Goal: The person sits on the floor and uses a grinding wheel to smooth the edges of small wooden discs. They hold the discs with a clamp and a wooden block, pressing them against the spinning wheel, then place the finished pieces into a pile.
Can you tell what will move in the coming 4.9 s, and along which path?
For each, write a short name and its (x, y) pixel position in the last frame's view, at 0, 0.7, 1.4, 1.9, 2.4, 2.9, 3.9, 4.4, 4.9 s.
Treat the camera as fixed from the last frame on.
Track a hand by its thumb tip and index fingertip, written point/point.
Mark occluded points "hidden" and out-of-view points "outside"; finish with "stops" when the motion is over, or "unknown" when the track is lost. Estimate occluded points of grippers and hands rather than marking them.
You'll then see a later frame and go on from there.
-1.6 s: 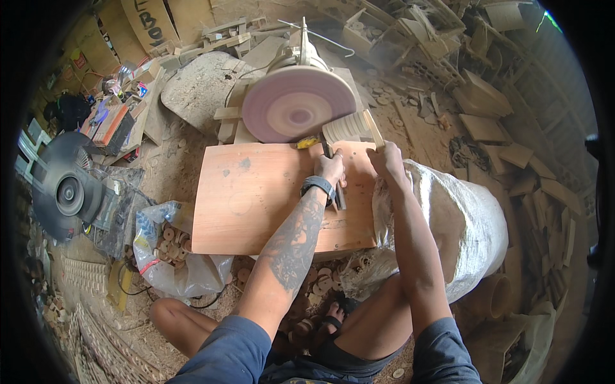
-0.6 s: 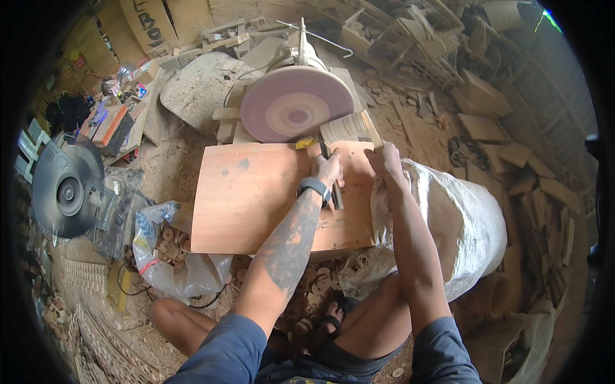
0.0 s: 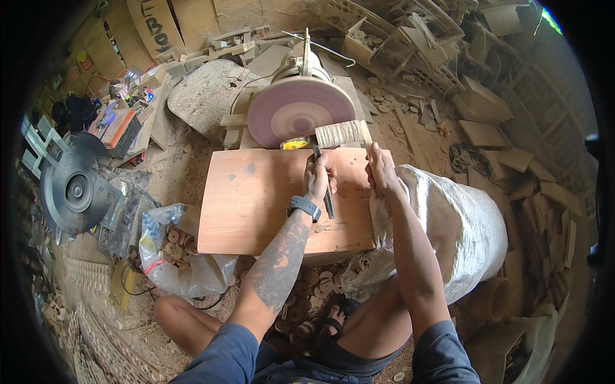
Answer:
stack of small wooden discs: (340, 134) (333, 139) (335, 136) (335, 137) (335, 136) (322, 126) (305, 187) (366, 165) hidden
dark-handled spindle tool with yellow end: (317, 156) (313, 161) (316, 159) (316, 159) (317, 159) (297, 154) (290, 227) (370, 224) (276, 229)
flat pale wooden stick: (367, 139) (359, 141) (361, 139) (361, 139) (362, 139) (355, 132) (319, 273) (386, 246) (297, 262)
left hand: (325, 153)/(326, 159) (327, 161)/(324, 167) (328, 160)/(327, 165) (329, 161)/(327, 166) (329, 161)/(327, 165) (313, 156)/(307, 157) (300, 225)/(311, 230) (202, 255)/(213, 250) (231, 273)/(247, 268)
right hand: (371, 147)/(367, 161) (362, 146)/(363, 162) (363, 142)/(365, 160) (363, 143)/(365, 159) (362, 144)/(364, 158) (358, 139)/(353, 163) (324, 279)/(306, 275) (352, 242)/(353, 241) (273, 279)/(287, 246)

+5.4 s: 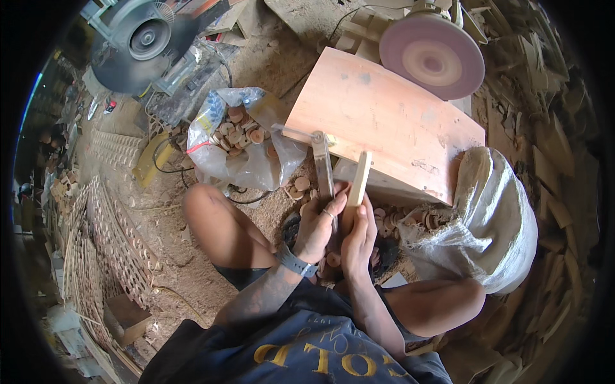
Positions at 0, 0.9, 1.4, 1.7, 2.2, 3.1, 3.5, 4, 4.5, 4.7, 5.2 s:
dark-handled spindle tool with yellow end: (323, 168) (331, 73) (343, 113) (362, 153) (420, 174) (358, 231) (361, 232) (374, 240) (383, 229) (450, 177) (417, 138)
flat pale wooden stick: (357, 186) (339, 88) (354, 130) (372, 157) (429, 179) (354, 226) (368, 232) (381, 234) (387, 209) (465, 172) (429, 140)
left hand: (340, 197)/(347, 185) (345, 94)/(346, 94) (347, 133)/(360, 133) (368, 184)/(369, 167) (212, 203)/(209, 209) (221, 202)/(237, 205) (215, 209)/(223, 210) (150, 182)/(152, 178) (249, 189)/(246, 178) (269, 196)/(262, 181) (368, 193)/(364, 178)
right hand: (365, 209)/(357, 190) (345, 226)/(355, 211) (346, 218)/(349, 214) (368, 206)/(370, 186) (405, 221)/(408, 190) (362, 266)/(366, 248) (367, 254)/(380, 248) (369, 254)/(384, 250) (373, 267)/(383, 239) (435, 209)/(461, 194) (409, 160)/(415, 163)

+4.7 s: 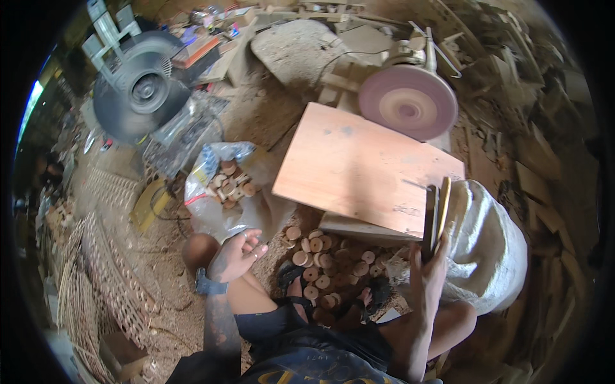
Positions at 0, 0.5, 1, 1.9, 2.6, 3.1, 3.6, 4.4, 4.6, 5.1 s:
dark-handled spindle tool with yellow end: (430, 216) (396, 184) (346, 158) (336, 148) (331, 147) stops
flat pale wooden stick: (443, 209) (411, 184) (398, 169) (390, 179) (458, 141) (452, 132) stops
left hand: (264, 247)/(257, 233) (354, 240)/(350, 227) (351, 182)/(342, 170) (342, 168)/(331, 155) (336, 169)/(327, 158) stops
right hand: (417, 247)/(441, 230) (390, 206)/(397, 207) (384, 198)/(392, 191) (390, 202)/(400, 195) (463, 160)/(468, 146) (459, 144)/(460, 141) (459, 143)/(458, 139) (457, 148)/(458, 146) (457, 145)/(458, 143) (459, 143)/(460, 142)

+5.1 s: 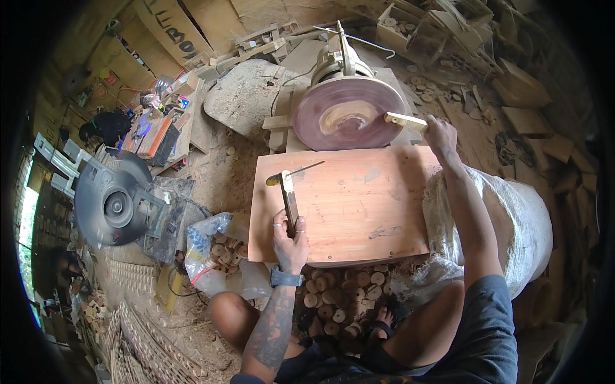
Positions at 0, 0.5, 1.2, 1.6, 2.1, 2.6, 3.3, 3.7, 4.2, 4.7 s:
flat pale wooden stick: (408, 122) (405, 140) (381, 176) (386, 180) stops
right hand: (428, 126)/(428, 124) (429, 139)/(429, 139) (390, 171)/(402, 152) (358, 118)/(394, 82) (376, 118)/(392, 82) (363, 114)/(401, 89) (378, 132)/(399, 128) (381, 124)/(413, 111) (382, 130)/(405, 110) (361, 127)/(409, 98)

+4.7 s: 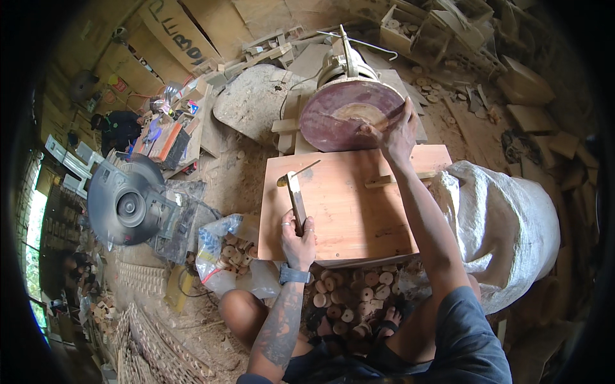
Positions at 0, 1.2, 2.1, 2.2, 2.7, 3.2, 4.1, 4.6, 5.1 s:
dark-handled spindle tool with yellow end: (297, 199) (296, 198) (301, 222) stops
left hand: (309, 219)/(298, 212) (311, 218)/(299, 211) (301, 299)/(288, 277) (291, 326)/(282, 301) outside outside (66, 330)/(72, 331) (106, 362)/(113, 366) (76, 265)/(79, 266)
right hand: (366, 128)/(412, 99) (357, 132)/(362, 118) (400, 157)/(404, 154) (412, 163)/(416, 160) (502, 332)/(505, 325) (500, 194)/(503, 191) (185, 358)/(204, 358) (126, 293)/(134, 298) (98, 247)/(103, 250)

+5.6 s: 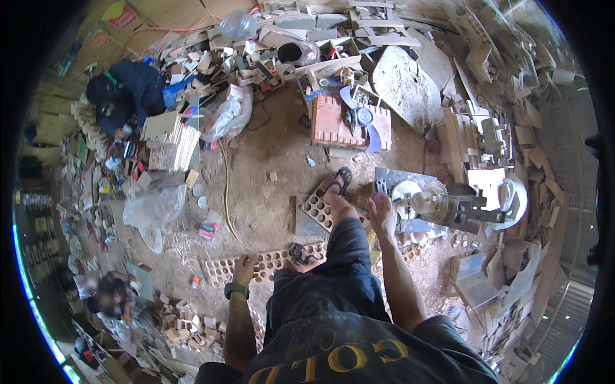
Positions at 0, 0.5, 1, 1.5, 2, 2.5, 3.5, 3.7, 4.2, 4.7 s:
purple plastic fan blade: (363, 117) (359, 116) (360, 118) (382, 101) (376, 87) (363, 96) (366, 97) (366, 97) (366, 97) hidden
orange toolbox lid: (350, 124) (350, 124) (347, 128) (348, 128) (355, 131) (351, 139) (352, 125) stops
left hand: (253, 257)/(254, 257) (290, 171)/(286, 174) (322, 117)/(312, 104) (326, 112)/(318, 102) (327, 123)/(326, 107) (327, 129)/(327, 114) (295, 104)/(292, 101) (298, 103)/(293, 101) (331, 112)/(330, 110) (259, 103)/(257, 101)
right hand: (369, 202)/(381, 197) (345, 124)/(358, 113) (346, 122)/(351, 115) (377, 102)/(381, 100) (376, 91)/(375, 84) (359, 100)/(358, 98) (345, 210)/(342, 213) (291, 232)/(288, 233) (230, 220)/(219, 219) (214, 266)/(211, 259)

